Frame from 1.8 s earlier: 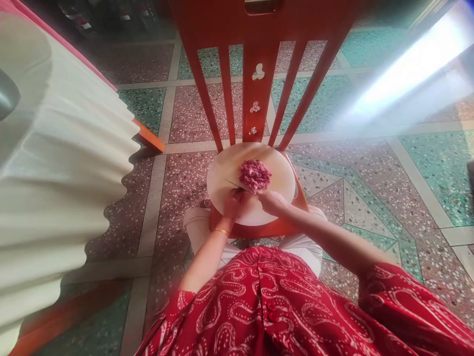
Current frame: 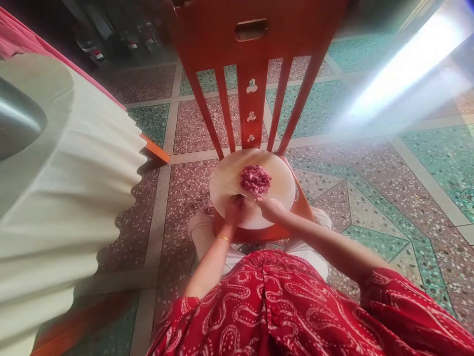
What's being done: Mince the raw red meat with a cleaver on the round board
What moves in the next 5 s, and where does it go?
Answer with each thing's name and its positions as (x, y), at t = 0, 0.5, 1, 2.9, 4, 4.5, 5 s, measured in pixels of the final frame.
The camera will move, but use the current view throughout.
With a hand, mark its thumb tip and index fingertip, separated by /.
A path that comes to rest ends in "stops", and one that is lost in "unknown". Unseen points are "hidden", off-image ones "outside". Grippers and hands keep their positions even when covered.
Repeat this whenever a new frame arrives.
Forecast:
steel cleaver knife: (242, 194) (247, 193) (229, 188) (247, 195) (241, 192) (239, 197) (248, 201)
right hand: (264, 207)/(258, 206) (266, 207)/(258, 202) (247, 201)/(245, 200) (265, 208)/(258, 203) (264, 208)/(257, 204) (259, 209)/(254, 207) (269, 214)/(261, 207)

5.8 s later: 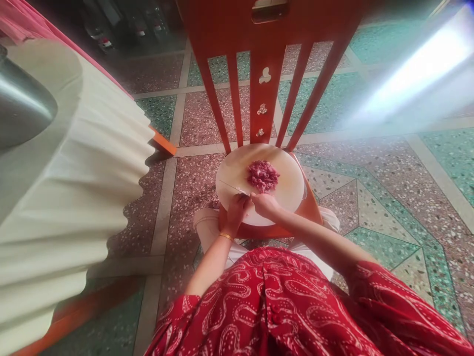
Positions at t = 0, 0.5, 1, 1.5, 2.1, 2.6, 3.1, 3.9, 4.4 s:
steel cleaver knife: (236, 188) (234, 186) (247, 196) (246, 195) (258, 191) (238, 193) (236, 190) (245, 198) (254, 199)
right hand: (258, 203)/(254, 201) (254, 200)/(251, 198) (271, 211)/(264, 206) (268, 207)/(262, 204) (275, 206)/(268, 202) (260, 204)/(254, 202) (258, 204)/(253, 201) (270, 211)/(262, 206) (272, 210)/(267, 206)

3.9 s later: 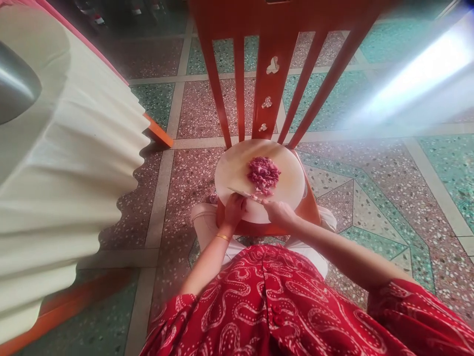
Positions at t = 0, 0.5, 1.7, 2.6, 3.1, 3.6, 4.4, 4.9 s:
steel cleaver knife: (244, 195) (253, 196) (234, 187) (252, 190) (263, 188) (257, 184) (257, 193) (259, 193)
left hand: (245, 200)/(247, 197) (245, 201)/(248, 197) (246, 201)/(248, 196) (238, 203)/(239, 199) (246, 196)/(246, 196) (250, 196)/(257, 190) stops
right hand: (269, 209)/(262, 204) (271, 208)/(266, 204) (257, 202)/(252, 198) (270, 206)/(264, 200) (283, 205)/(273, 195) (273, 202)/(265, 192) (279, 207)/(270, 202) (274, 207)/(268, 200)

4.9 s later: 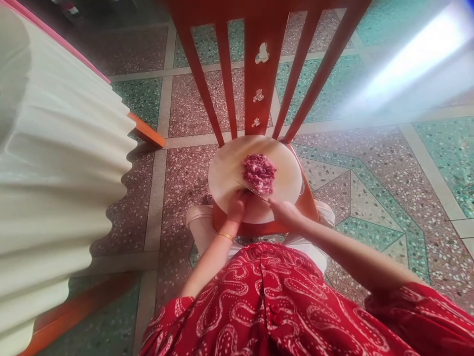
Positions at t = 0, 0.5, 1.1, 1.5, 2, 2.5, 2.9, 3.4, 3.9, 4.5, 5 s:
steel cleaver knife: (255, 193) (247, 189) (238, 184) (235, 180) (250, 185) (250, 195) (252, 196) (255, 197) (257, 188) (235, 187) (229, 183)

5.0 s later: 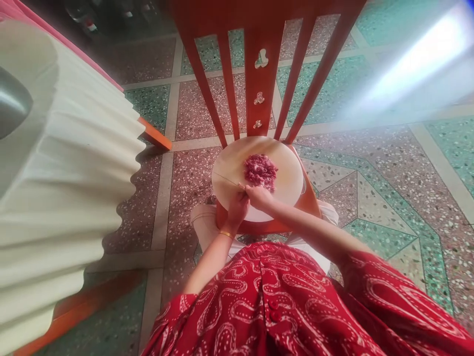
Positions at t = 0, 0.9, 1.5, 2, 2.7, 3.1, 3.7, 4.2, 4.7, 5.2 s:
steel cleaver knife: (231, 182) (251, 196) (253, 196) (252, 183) (239, 189) (252, 196) (242, 191) (242, 188) (252, 194) (235, 186)
right hand: (253, 196)/(248, 192) (275, 213)/(270, 209) (277, 209)/(270, 206) (274, 198)/(267, 192) (261, 200)/(256, 197) (275, 212)/(268, 206) (267, 204)/(260, 201) (263, 203)/(258, 199) (275, 210)/(270, 207) (261, 200)/(255, 198)

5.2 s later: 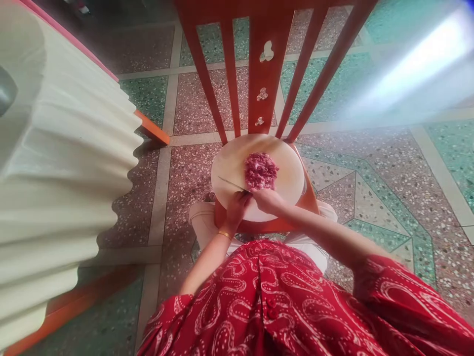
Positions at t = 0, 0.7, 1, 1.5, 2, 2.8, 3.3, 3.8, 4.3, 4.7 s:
steel cleaver knife: (235, 185) (251, 190) (250, 190) (251, 198) (242, 192) (251, 188) (228, 186) (227, 181) (247, 192) (246, 197)
right hand: (261, 200)/(255, 197) (274, 206)/(264, 198) (276, 208)/(267, 201) (276, 216)/(269, 209) (265, 209)/(259, 203) (277, 208)/(268, 200) (252, 199)/(247, 196) (250, 199)/(246, 195) (271, 211)/(264, 204) (268, 212)/(263, 208)

